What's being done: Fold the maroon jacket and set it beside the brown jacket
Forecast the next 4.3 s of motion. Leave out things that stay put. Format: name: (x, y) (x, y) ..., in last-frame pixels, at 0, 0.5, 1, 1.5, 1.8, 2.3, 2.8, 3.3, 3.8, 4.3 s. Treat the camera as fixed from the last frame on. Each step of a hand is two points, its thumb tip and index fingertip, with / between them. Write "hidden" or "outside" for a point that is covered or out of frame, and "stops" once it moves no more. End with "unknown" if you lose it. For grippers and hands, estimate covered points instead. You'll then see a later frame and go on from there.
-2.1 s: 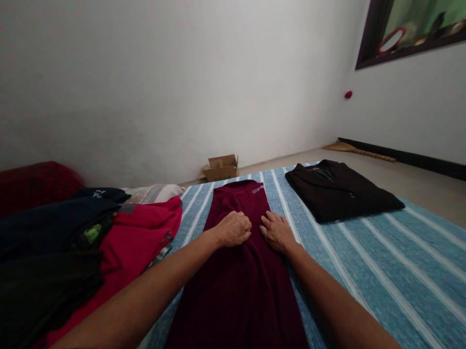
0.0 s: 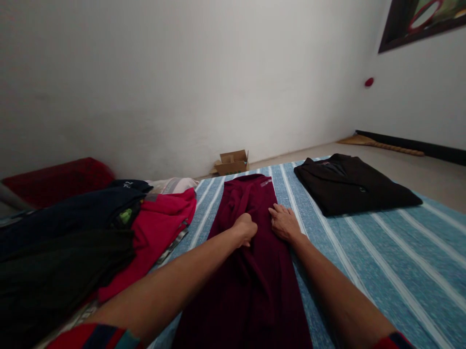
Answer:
maroon zip jacket: (248, 254) (251, 257) (253, 257) (254, 259) stops

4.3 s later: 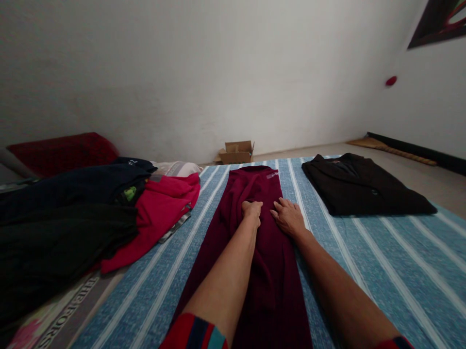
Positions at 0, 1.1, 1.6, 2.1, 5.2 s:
maroon zip jacket: (256, 249) (254, 257) (254, 261) (254, 263) (248, 258)
right hand: (271, 211)/(272, 204) (267, 216)/(266, 206) (265, 217)/(265, 206) (267, 216)/(265, 207) (253, 229)/(257, 215)

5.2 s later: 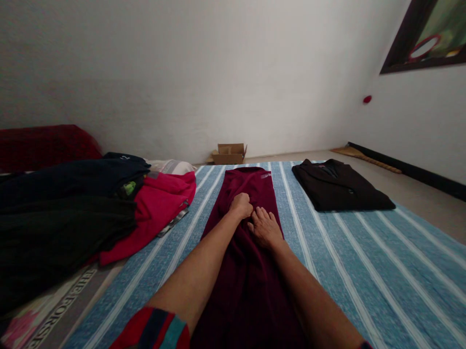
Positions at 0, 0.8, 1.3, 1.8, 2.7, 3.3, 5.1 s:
maroon zip jacket: (244, 250) (244, 245) (244, 243) (245, 243) (243, 236) (241, 234) (241, 214)
left hand: (249, 210)/(251, 206) (255, 215)/(256, 215) (244, 198)/(242, 194) unknown
right hand: (249, 224)/(252, 212) (258, 216)/(255, 211) (255, 218)/(256, 208) (261, 211)/(255, 213) (264, 226)/(257, 209) (263, 224)/(256, 209) (247, 219)/(254, 207)

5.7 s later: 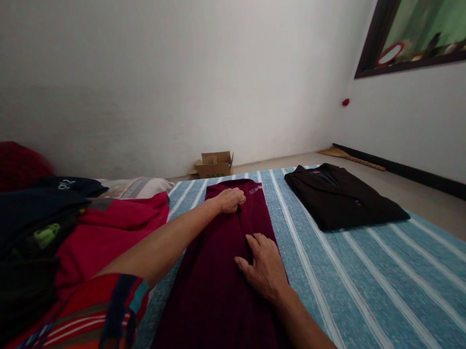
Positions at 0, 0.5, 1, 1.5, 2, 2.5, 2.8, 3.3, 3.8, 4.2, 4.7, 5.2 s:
maroon zip jacket: (228, 256) (227, 256) (228, 255) (227, 257) (239, 308) stops
left hand: (236, 203)/(240, 206) (237, 206)/(241, 208) (237, 203)/(240, 206) (239, 200)/(236, 200) (251, 218)/(246, 207) (252, 219)/(247, 205) (252, 216)/(248, 205) (232, 286)/(236, 262) (228, 323)/(230, 285) outside/(222, 306) outside outside
right hand: (238, 258)/(246, 236) (238, 259)/(245, 236) (239, 258)/(245, 237) (238, 258)/(246, 237) (239, 259)/(246, 238) (239, 259)/(246, 239) (239, 259)/(246, 239) (243, 259)/(249, 242) (226, 338)/(234, 288) outside outside outside

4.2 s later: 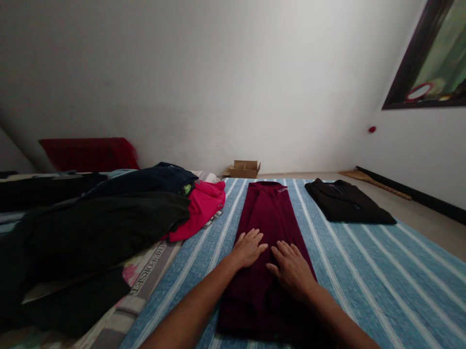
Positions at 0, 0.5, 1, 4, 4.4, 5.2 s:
maroon zip jacket: (268, 246) (268, 246) (268, 246) (276, 214) (275, 224) (274, 226)
left hand: (267, 246)/(264, 235) (265, 271)/(264, 258) (265, 271)/(265, 259) (240, 190)/(258, 194) (251, 199)/(257, 197) (250, 198)/(259, 197)
right hand: (268, 266)/(271, 249) (272, 340)/(255, 298) (268, 314)/(254, 293) (274, 182)/(267, 184) (269, 191)/(264, 193) (270, 193)/(265, 194)

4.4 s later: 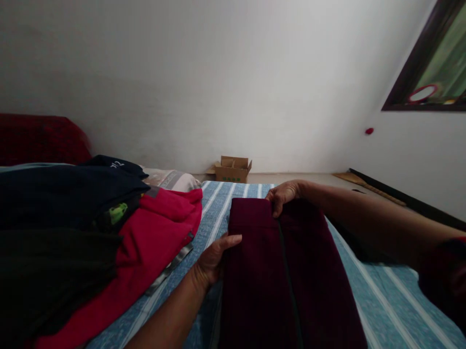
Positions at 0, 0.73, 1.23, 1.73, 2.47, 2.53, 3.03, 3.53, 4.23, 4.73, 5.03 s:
maroon zip jacket: (285, 276) (285, 274) (288, 271) (281, 261) (285, 250) (286, 245) (272, 248) (271, 248) (281, 250) (287, 252) (284, 251)
left hand: (246, 241)/(256, 230) (243, 232)/(259, 227) (241, 231)/(258, 229) (240, 234)/(258, 232) (236, 213)/(258, 210) (236, 203)/(256, 200) (241, 211)/(245, 210) unknown
right hand: (277, 220)/(268, 221) (279, 222)/(268, 222) (283, 194)/(272, 202) (319, 247)/(298, 241) (319, 235)/(305, 222) (315, 224)/(303, 213) (285, 224)/(283, 225) (285, 220)/(284, 222) (325, 251)/(311, 242) (330, 271)/(313, 247) (328, 270)/(311, 245)

